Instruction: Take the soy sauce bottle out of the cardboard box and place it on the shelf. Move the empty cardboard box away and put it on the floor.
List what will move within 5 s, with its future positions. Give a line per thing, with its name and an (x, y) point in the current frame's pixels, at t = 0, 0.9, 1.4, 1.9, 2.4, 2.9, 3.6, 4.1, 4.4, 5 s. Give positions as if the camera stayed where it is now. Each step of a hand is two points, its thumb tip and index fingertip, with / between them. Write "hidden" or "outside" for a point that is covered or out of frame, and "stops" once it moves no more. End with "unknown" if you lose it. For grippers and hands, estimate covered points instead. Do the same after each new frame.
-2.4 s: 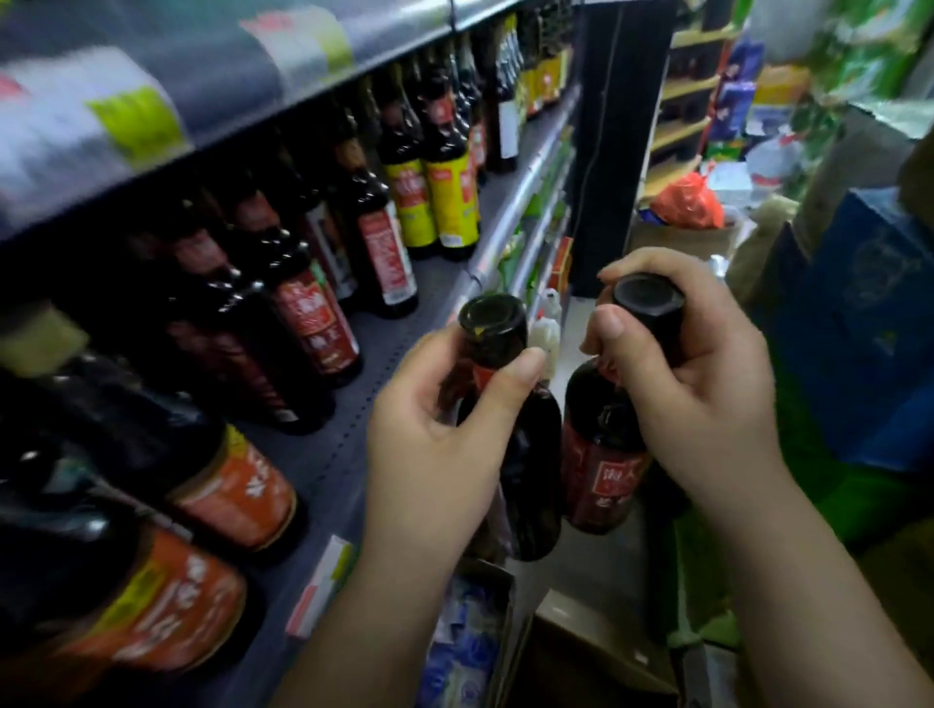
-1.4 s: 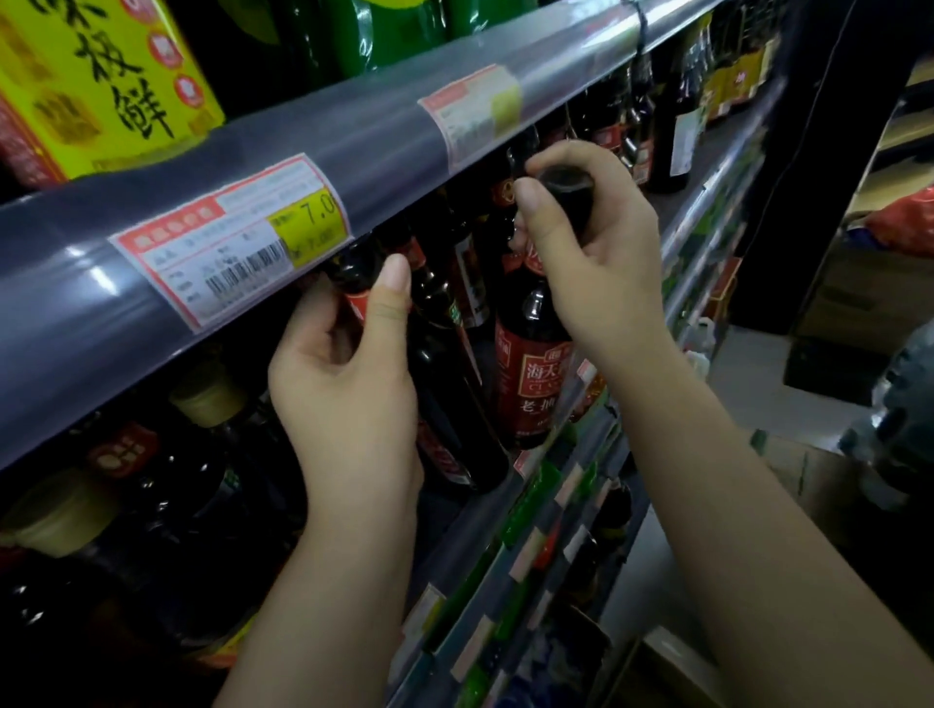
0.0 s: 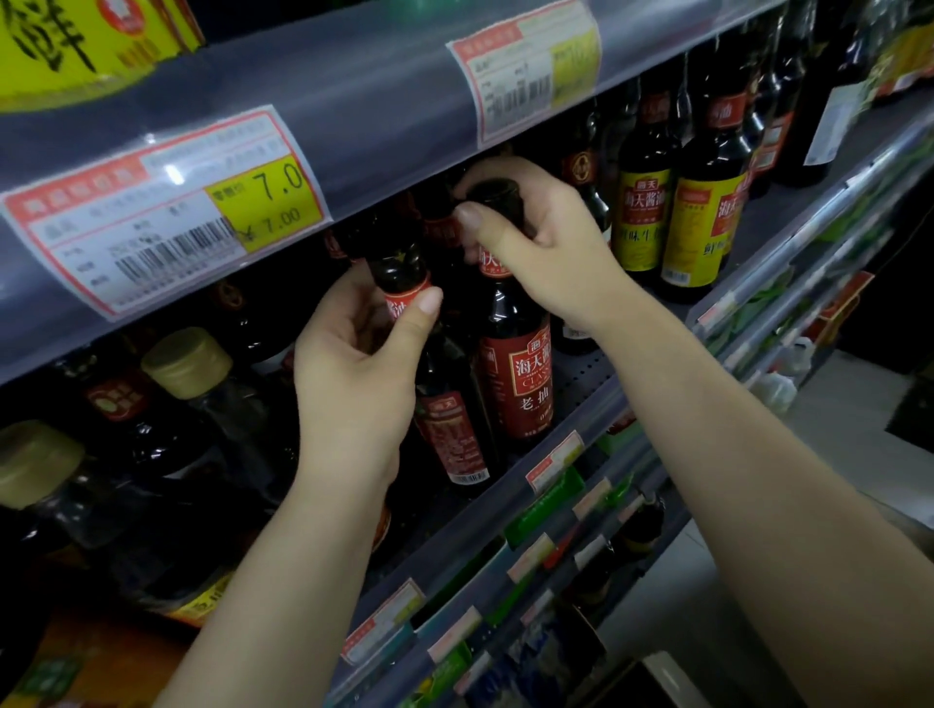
dark soy sauce bottle with red label: (436, 372) (455, 375) (477, 374) (464, 367) (448, 368) stops
open brown cardboard box: (639, 688) (639, 688) (639, 688) (639, 688) (639, 688) (639, 688) (639, 688) (639, 688) (639, 688) outside
left hand: (432, 289)/(418, 250) (466, 296)/(391, 252) (473, 276)/(391, 252) (456, 306)/(394, 258) (420, 320)/(335, 272) (565, 515)/(553, 452) outside outside outside outside/(615, 678)
right hand: (458, 209)/(455, 196) (473, 236)/(464, 217) (483, 233)/(468, 213) (487, 236)/(474, 210) (513, 264)/(531, 206) (689, 433)/(714, 369) outside outside outside outside

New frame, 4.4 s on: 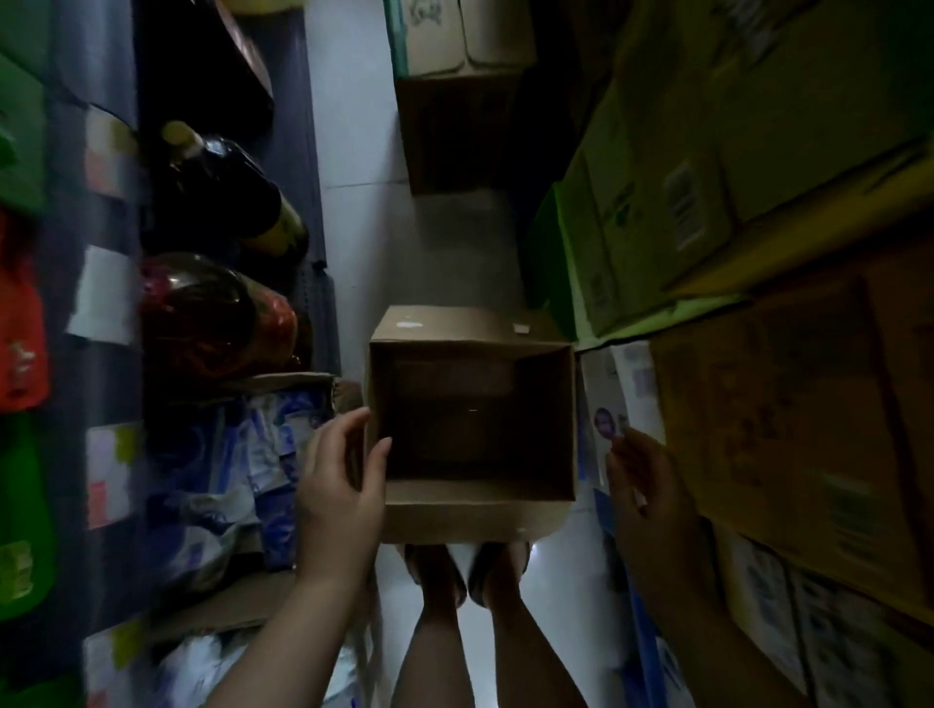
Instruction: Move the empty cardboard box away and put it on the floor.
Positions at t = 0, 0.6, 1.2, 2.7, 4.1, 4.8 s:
left hand: (385, 442)/(371, 410) (401, 427)/(362, 389) (381, 429)/(367, 374) unknown
right hand: (609, 463)/(616, 429) (541, 435)/(571, 406) (555, 425)/(579, 390) unknown

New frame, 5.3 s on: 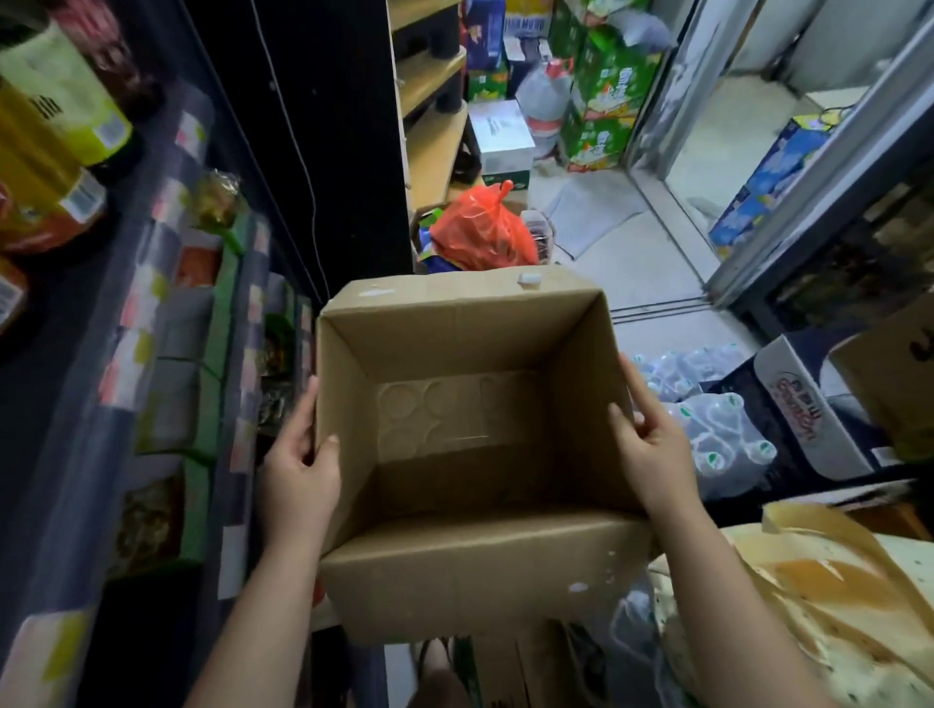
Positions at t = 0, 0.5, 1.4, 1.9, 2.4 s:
open brown cardboard box: (479, 445) (453, 412) (440, 474) stops
left hand: (336, 433)/(312, 373) (360, 415)/(344, 377) (384, 484)/(378, 455) (388, 484)/(384, 457) (395, 485)/(382, 466)
right hand: (611, 405)/(622, 354) (541, 388)/(543, 352) (496, 462)/(497, 437) (496, 471)/(501, 448) (489, 474)/(499, 451)

